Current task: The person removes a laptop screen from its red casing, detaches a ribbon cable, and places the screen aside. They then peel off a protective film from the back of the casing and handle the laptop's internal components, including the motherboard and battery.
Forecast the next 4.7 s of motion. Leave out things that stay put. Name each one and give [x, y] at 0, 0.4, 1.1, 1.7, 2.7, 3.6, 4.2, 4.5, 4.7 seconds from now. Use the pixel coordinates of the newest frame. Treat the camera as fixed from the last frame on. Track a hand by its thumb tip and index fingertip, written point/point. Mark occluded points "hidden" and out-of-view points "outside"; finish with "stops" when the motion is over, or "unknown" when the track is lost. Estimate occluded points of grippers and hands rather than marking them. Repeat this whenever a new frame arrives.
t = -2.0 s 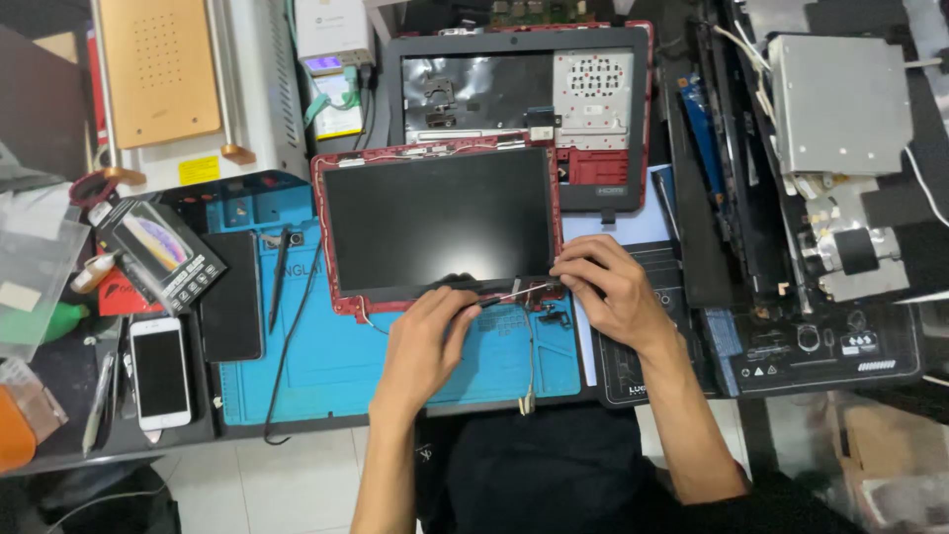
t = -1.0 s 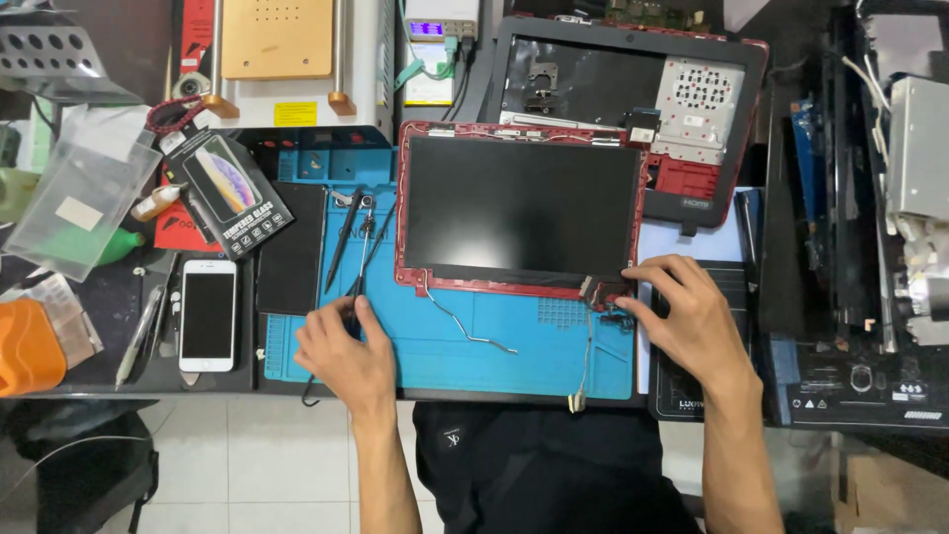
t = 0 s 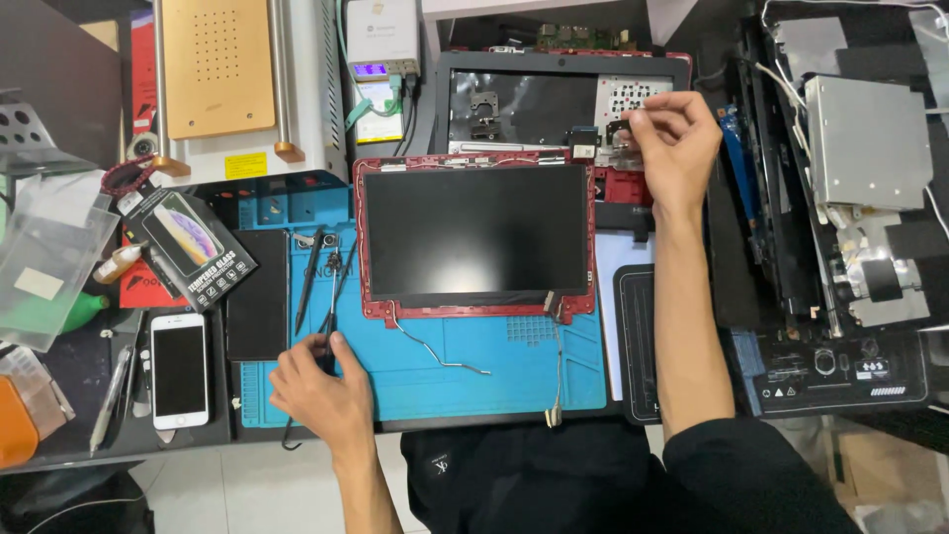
laptop LCD panel: [476, 231] [476, 231] [478, 240] [473, 241] [482, 251] stops
red laptop lid casing: [476, 237] [476, 237] [478, 245] [473, 245] [482, 255] stops
left hand: [337, 337]/[325, 345] [335, 336]/[311, 333] [412, 266]/[376, 237] [415, 266]/[374, 239] [441, 268]/[372, 240] [443, 265]/[375, 244] stops
right hand: [636, 114]/[651, 104] [612, 139]/[619, 116] [608, 160]/[590, 137] [557, 199]/[568, 179] [565, 166]/[568, 166] [634, 237]/[620, 224] [644, 256]/[627, 228] [634, 266]/[621, 237] [622, 272]/[618, 241]

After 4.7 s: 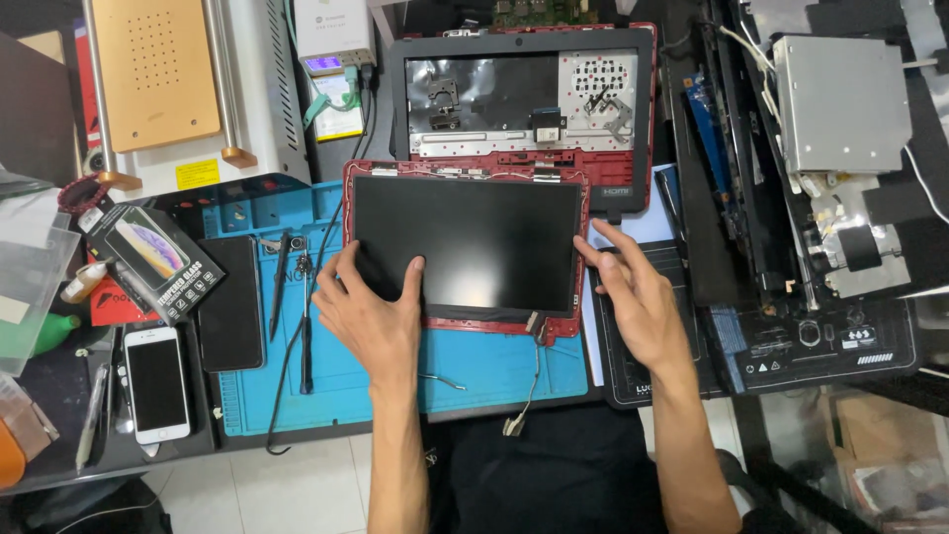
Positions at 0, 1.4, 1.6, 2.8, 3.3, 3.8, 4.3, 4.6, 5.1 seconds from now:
laptop LCD panel: [464, 245] [471, 248] [471, 249] [457, 246] [447, 234] [472, 254] [461, 290] [449, 300] [490, 265]
left hand: [423, 264]/[355, 245] [383, 265]/[350, 236] [370, 254]/[343, 233] [352, 245]/[341, 220] [328, 246]/[320, 224] [345, 250]/[347, 232] [318, 277]/[320, 269] [302, 268]/[316, 230] [358, 281]/[360, 242]
right hand: [602, 254]/[598, 222] [520, 319]/[528, 224] [520, 318]/[527, 222] [576, 249]/[582, 188] [575, 241]/[591, 192] [561, 274]/[555, 239] [561, 309]/[547, 287] [546, 352]/[548, 342] [592, 258]/[620, 210]

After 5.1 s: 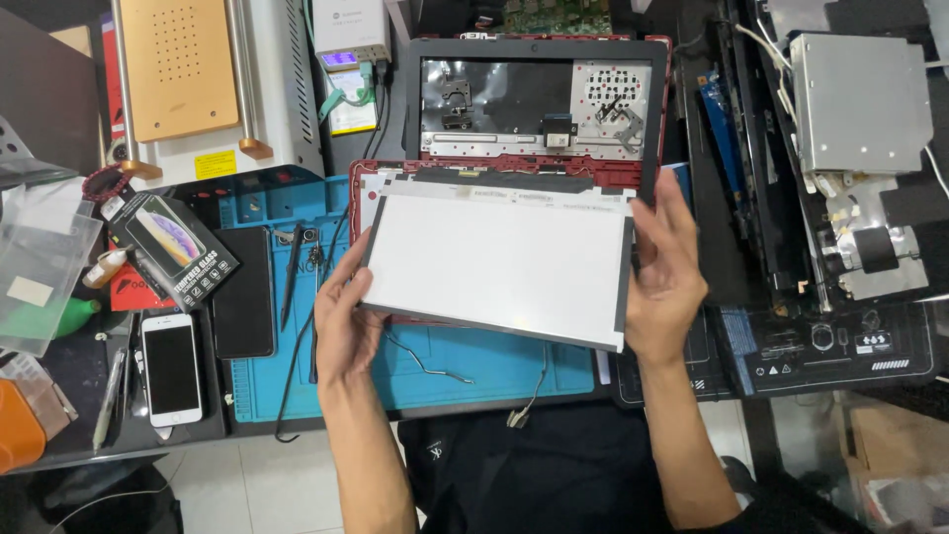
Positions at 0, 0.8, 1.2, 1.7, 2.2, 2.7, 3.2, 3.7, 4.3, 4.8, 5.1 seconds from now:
laptop LCD panel: [498, 260] [531, 94] [525, 90] [529, 90] [527, 91] [509, 116] stops
red laptop lid casing: [472, 242] [472, 242] [472, 242] [472, 242] [472, 242] [465, 254] [458, 264] [465, 263] stops
thin white antenna wire: [424, 369] [424, 369] [424, 369] [424, 369] [424, 369] [424, 369] [424, 369] [424, 369] [427, 377] [413, 391] [417, 394]
left hand: [368, 273]/[370, 235] [412, 128]/[399, 102] [431, 111]/[401, 83] [443, 122]/[403, 83] [407, 154]/[383, 119] [353, 247]/[332, 221] [346, 255]/[338, 245] [357, 327]/[349, 330] [392, 345]/[375, 338] [385, 345]/[375, 342] [395, 352]/[385, 356]
right hand: [600, 253]/[629, 205] [640, 119]/[670, 73] [627, 123]/[648, 80] [614, 119]/[635, 78] [602, 130]/[614, 92] [576, 153]/[574, 130] [580, 256]/[589, 243] [457, 327]/[451, 306] [406, 343]/[392, 323] [407, 344]/[387, 329] [408, 345]/[384, 330]

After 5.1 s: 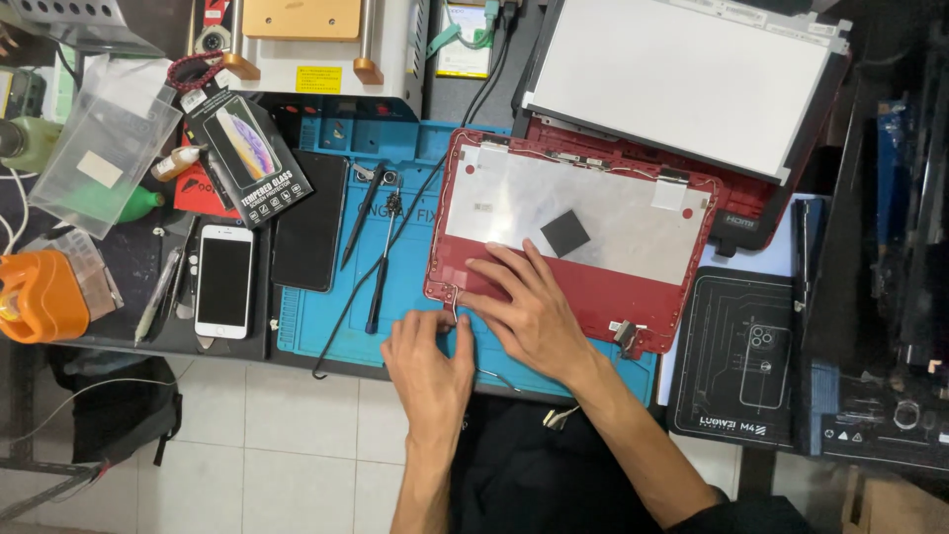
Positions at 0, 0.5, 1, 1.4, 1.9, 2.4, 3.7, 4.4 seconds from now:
thin white antenna wire: [480, 371] [458, 297] [460, 294] [459, 292] [464, 290] [464, 288] [450, 288] [434, 288]
left hand: [464, 320]/[453, 321] [458, 309]/[453, 295] [464, 304]/[458, 290] [461, 302]/[456, 287] [470, 302]/[465, 282] [467, 297]/[459, 285] [440, 275]/[439, 270] [421, 283]/[421, 277]
right hand: [480, 316]/[459, 295] [481, 318]/[462, 296] [481, 313]/[473, 294] [480, 312]/[468, 287] [483, 310]/[478, 293] [483, 311]/[475, 280] [489, 312]/[470, 281] [478, 318]/[443, 276]

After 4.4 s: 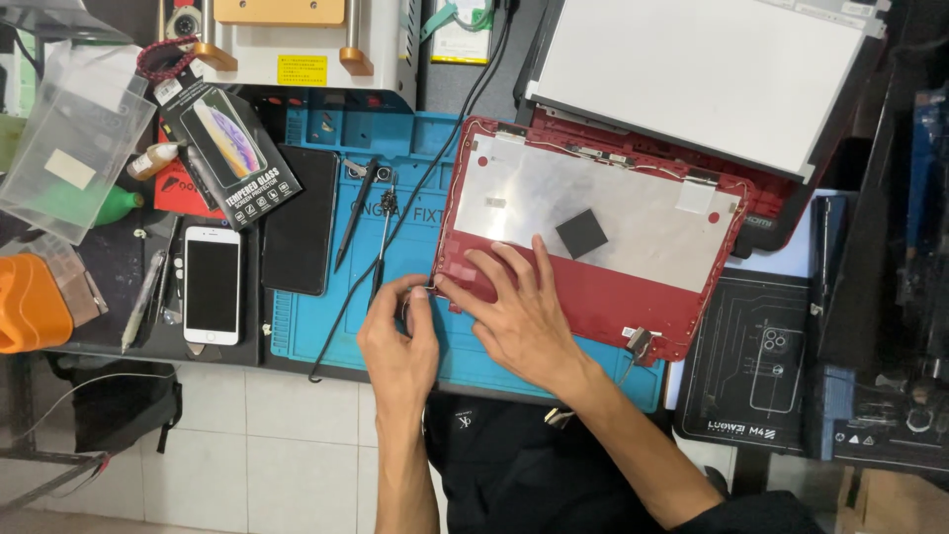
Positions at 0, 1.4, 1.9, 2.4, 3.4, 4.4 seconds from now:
thin white antenna wire: [432, 291] [361, 358] [358, 353] [370, 363] [377, 351] [376, 345]
left hand: [417, 288]/[417, 280] [426, 273]/[419, 273] [435, 261]/[424, 271] [444, 242]/[444, 251] [448, 228]/[444, 225] [451, 218]/[444, 217]
right hand: [478, 321]/[440, 280] [475, 317]/[449, 265] [475, 301]/[461, 240] [466, 284]/[454, 226] [467, 273]/[458, 213] [468, 266]/[465, 204]

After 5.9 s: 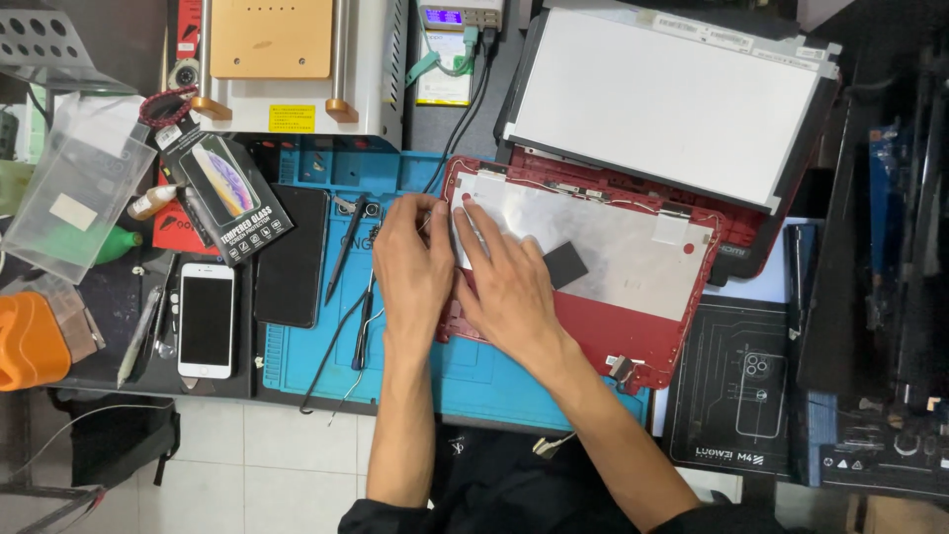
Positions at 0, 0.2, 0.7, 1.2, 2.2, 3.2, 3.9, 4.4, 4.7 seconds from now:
thin white antenna wire: [368, 323] [367, 322] [366, 327] [370, 321] [371, 320] [369, 305] stops
left hand: [441, 204]/[437, 207] [444, 209]/[441, 207] [441, 200]/[431, 203] [443, 187]/[437, 188] [444, 184]/[440, 185] [458, 177]/[452, 176] [460, 187]/[455, 190] [484, 200]/[480, 164] [479, 197]/[476, 186]
right hand: [462, 278]/[461, 212] [461, 267]/[457, 212] [462, 255]/[457, 211] [465, 258]/[458, 208] [468, 258]/[458, 208] [472, 243]/[467, 210] [480, 244]/[471, 204] [517, 276]/[518, 232] [531, 295]/[522, 242]

